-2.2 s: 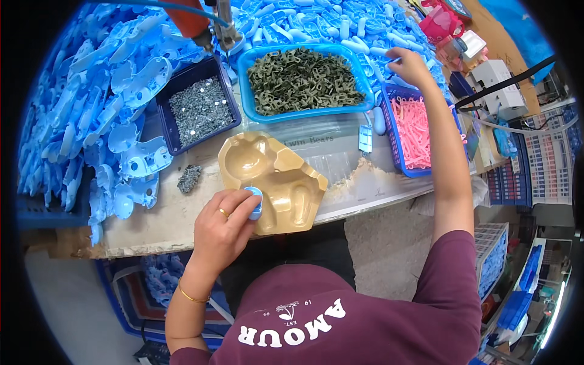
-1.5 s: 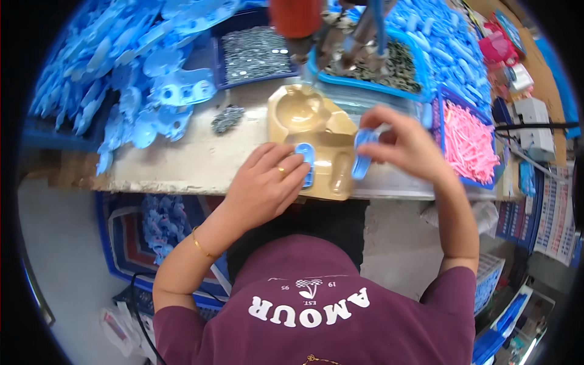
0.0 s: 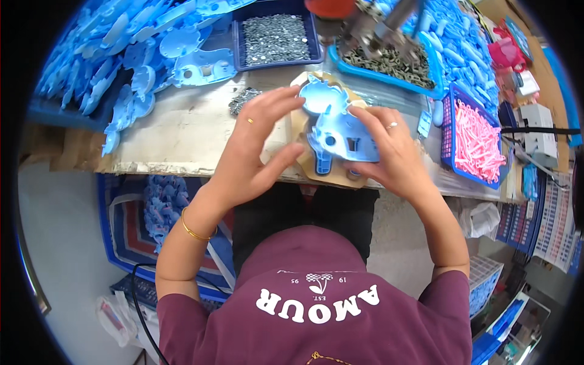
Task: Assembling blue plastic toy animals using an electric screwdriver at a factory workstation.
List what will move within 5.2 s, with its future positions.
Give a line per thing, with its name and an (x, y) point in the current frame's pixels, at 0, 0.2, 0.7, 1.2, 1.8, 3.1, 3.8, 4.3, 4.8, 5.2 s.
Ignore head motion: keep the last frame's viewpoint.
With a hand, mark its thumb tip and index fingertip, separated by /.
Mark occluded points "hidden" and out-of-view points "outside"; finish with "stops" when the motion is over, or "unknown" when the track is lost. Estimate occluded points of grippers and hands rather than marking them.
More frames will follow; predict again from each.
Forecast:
pink plastic lever: hidden hidden hidden hidden hidden (365, 131) (370, 145) (360, 142) (339, 142) (336, 141)
left hand: (299, 147)/(305, 101) (317, 163)/(330, 123) (345, 159)/(358, 121) (342, 162)/(352, 127) (371, 139)/(377, 100) (348, 122)/(352, 120) (352, 127)/(361, 107) (337, 124)/(348, 96) (307, 136)/(318, 127) (320, 163)/(324, 142)
right hand: (354, 163)/(353, 109) (360, 167)/(366, 112) (364, 165)/(367, 127) (392, 64)/(388, 60) (383, 122)/(381, 118) (373, 133)/(366, 125) (362, 150)/(357, 136) (351, 148)/(351, 137) (330, 145)/(333, 137) (331, 141)/(332, 137)

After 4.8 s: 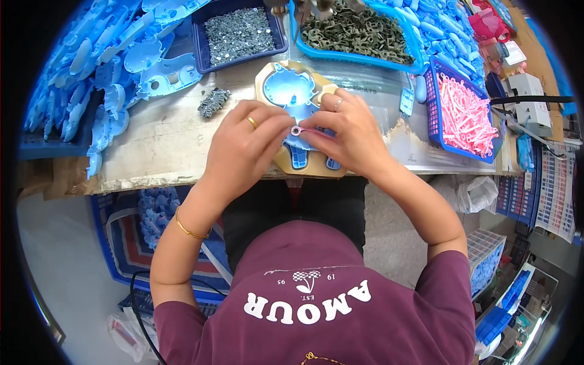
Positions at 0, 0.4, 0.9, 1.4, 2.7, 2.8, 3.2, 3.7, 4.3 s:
orange electric screwdriver: outside outside outside outside outside outside outside outside (417, 26)
left hand: (279, 130)/(289, 119) (297, 156)/(299, 133) (296, 155)/(296, 134) (297, 155)/(297, 133) (243, 51)/(244, 44) (251, 51)/(252, 43) (247, 42)/(246, 41) (304, 100)/(290, 93) (317, 139)/(309, 120)
right hand: (306, 135)/(308, 126) (307, 132)/(308, 127) (333, 136)/(337, 131) (337, 133)/(340, 130) unknown

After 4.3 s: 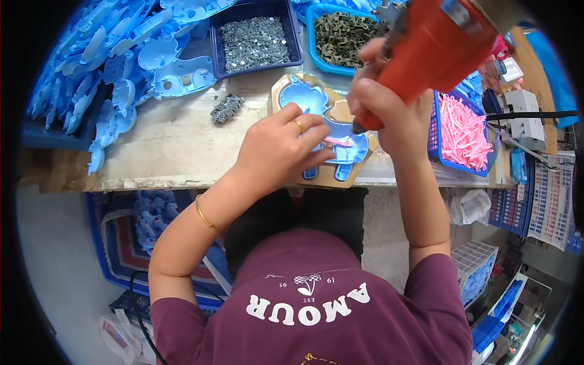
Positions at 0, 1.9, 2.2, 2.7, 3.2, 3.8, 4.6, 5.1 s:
blue toy animal body shell: (328, 132) (328, 132) (328, 132) (328, 132) (328, 132) (150, 220) hidden hidden
small blue toy leg: hidden hidden hidden hidden hidden hidden (364, 113) (326, 135)
pink plastic lever: (336, 141) (336, 141) (336, 141) (336, 141) (336, 141) (150, 216) hidden hidden
orange electric screwdriver: (429, 53) hidden hidden (318, 24) stops
black and silver screwdriver with blue hose: hidden hidden (418, 49) (411, 66) (384, 49) outside stops
left hand: (327, 151)/(321, 132) (314, 164)/(315, 139) (332, 143)/(322, 130) (323, 160)/(314, 120) (310, 165)/(305, 139) (142, 245)/(133, 232) (344, 142)/(350, 114) (306, 166)/(312, 140)

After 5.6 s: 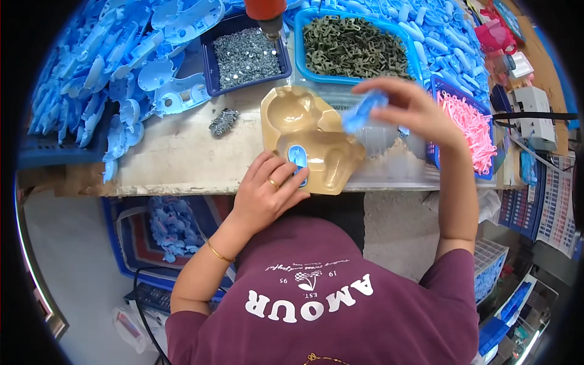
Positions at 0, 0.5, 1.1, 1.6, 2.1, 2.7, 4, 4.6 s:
blue toy animal body shell: hidden hidden (123, 108) (216, 144) (301, 134) (317, 142) (312, 144) (312, 144)
small blue toy leg: (363, 111) (333, 166) (334, 166) (331, 178) stops
left hand: (298, 191)/(304, 172) (284, 183)/(293, 166) (127, 125)/(121, 119) (180, 173)/(195, 166) (270, 167)/(258, 112) (322, 172)/(328, 130) (318, 172)/(326, 133) (329, 128)/(329, 99)
right hand: (370, 112)/(359, 89) (343, 164)/(335, 144) (341, 152)/(336, 142) (282, 162)/(273, 108) (318, 171)/(307, 152) (340, 173)/(336, 134) (365, 50)/(364, 45) (369, 65)/(363, 70)

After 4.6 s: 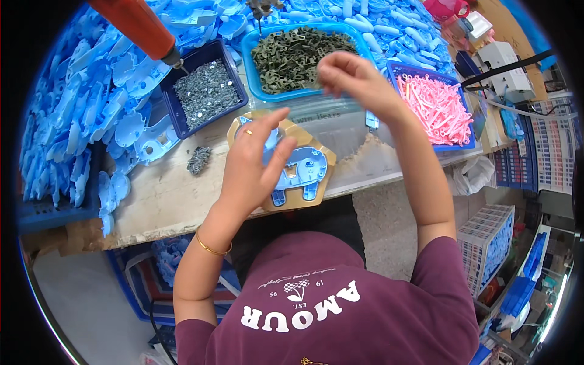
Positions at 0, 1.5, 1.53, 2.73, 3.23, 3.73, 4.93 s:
pink plastic lever: hidden (287, 150) (287, 151) hidden (290, 167) (287, 165) (283, 175)
orange electric screwdriver: (137, 26) (137, 26) (137, 26) (137, 26) (137, 26) (137, 26) (223, 53)
left hand: (293, 144)/(288, 116) (267, 137)/(275, 147) (266, 137)/(274, 147) (272, 186)/(268, 172) (271, 191)/(273, 174) (271, 190)/(271, 172) (224, 106)/(221, 102)
right hand: (319, 72)/(316, 78) (298, 154)/(297, 148) (298, 154)/(297, 149) (284, 170)/(282, 163) (308, 169)/(312, 163) (289, 168)/(284, 155) (166, 60)/(172, 35)

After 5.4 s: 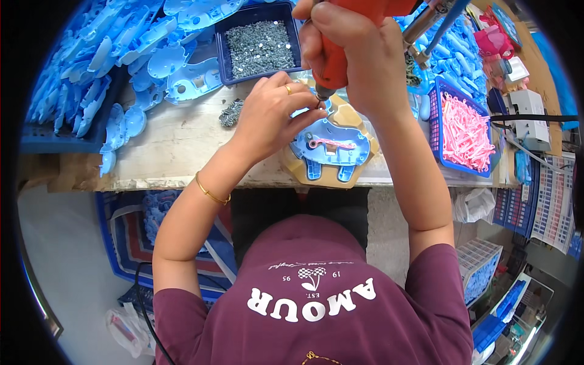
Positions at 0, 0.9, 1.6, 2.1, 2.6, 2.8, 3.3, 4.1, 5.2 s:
small blue toy leg: (314, 170) (314, 170) (314, 170) (314, 170) (314, 170) (314, 170) (313, 185) hidden hidden
small blue toy leg: (346, 172) (346, 172) (346, 172) (346, 172) (346, 172) (346, 172) (347, 186) hidden hidden
orange electric screwdriver: (347, 36) (424, 75) (369, 42) (204, 0) stops
black and silver screwdriver with blue hose: hidden hidden hidden hidden (381, 70) (382, 73) (403, 8) outside outside
left hand: (322, 117)/(314, 108) (336, 166)/(337, 147) (327, 157)/(327, 140) (303, 161)/(309, 146) (309, 170)/(315, 155) (310, 171)/(317, 155) (308, 174)/(304, 164) (239, 175)/(242, 148) (301, 173)/(317, 149)
right hand: (296, 2)/(292, 10) (367, 93)/(367, 86) (359, 58)/(355, 19) unknown

